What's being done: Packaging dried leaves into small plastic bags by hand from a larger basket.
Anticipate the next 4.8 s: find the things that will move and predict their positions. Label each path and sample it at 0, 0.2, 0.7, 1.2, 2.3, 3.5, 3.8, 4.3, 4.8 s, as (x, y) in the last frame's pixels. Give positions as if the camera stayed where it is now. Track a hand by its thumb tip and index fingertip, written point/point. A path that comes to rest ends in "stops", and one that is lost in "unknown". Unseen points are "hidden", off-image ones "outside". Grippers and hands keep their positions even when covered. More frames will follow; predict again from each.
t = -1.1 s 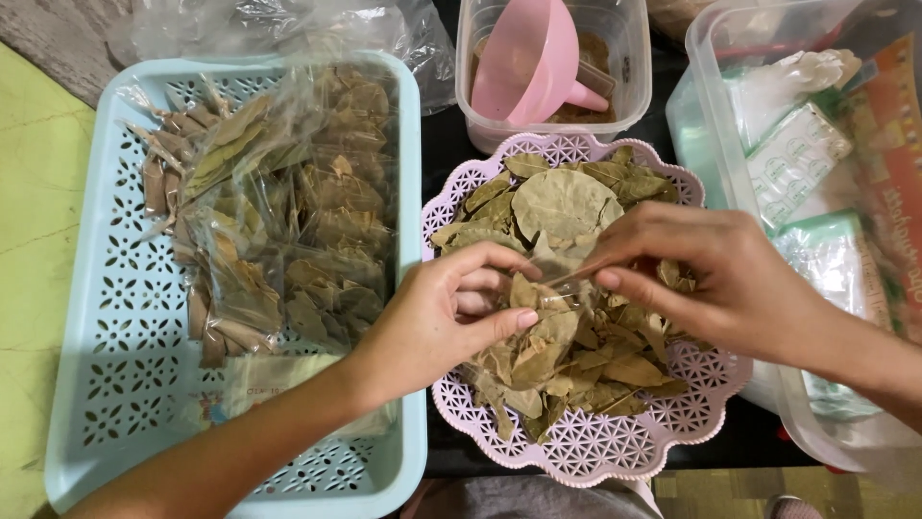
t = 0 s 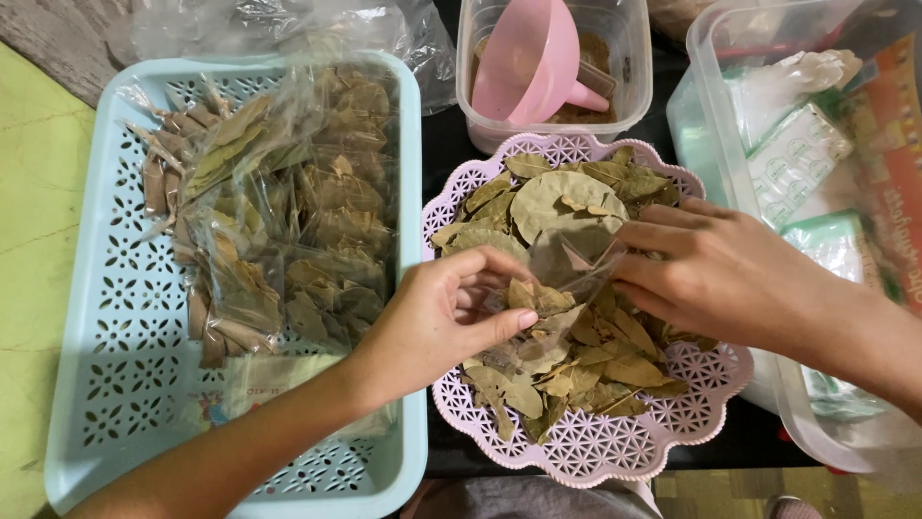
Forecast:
right hand: (618, 286)/(622, 272) (608, 309)/(600, 295) (602, 311)/(593, 295) (597, 336)/(593, 309) (589, 338)/(586, 319) (591, 329)/(586, 313) (587, 355)/(584, 344) (590, 335)/(583, 314) (602, 310)/(589, 285)

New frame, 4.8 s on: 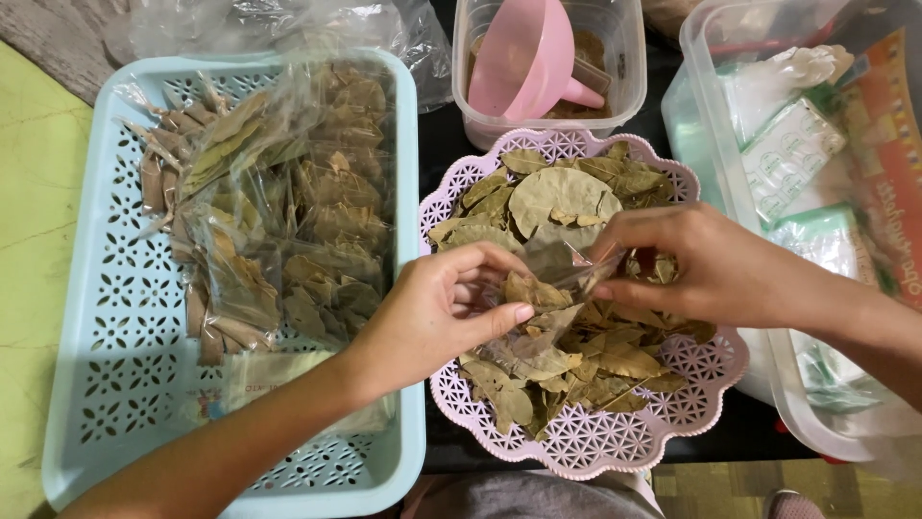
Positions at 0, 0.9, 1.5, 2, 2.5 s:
small dried bay leaf pieces: (608, 285) (623, 243) (574, 278) hidden hidden
left hand: (526, 320)/(531, 284) (531, 332)/(538, 301) (527, 327)/(531, 289) (523, 325)/(540, 310) (526, 322)/(546, 284)
right hand: (599, 301)/(586, 277) (624, 265)/(627, 223) (601, 284)/(593, 261) (607, 286)/(601, 277) (595, 293)/(581, 240)

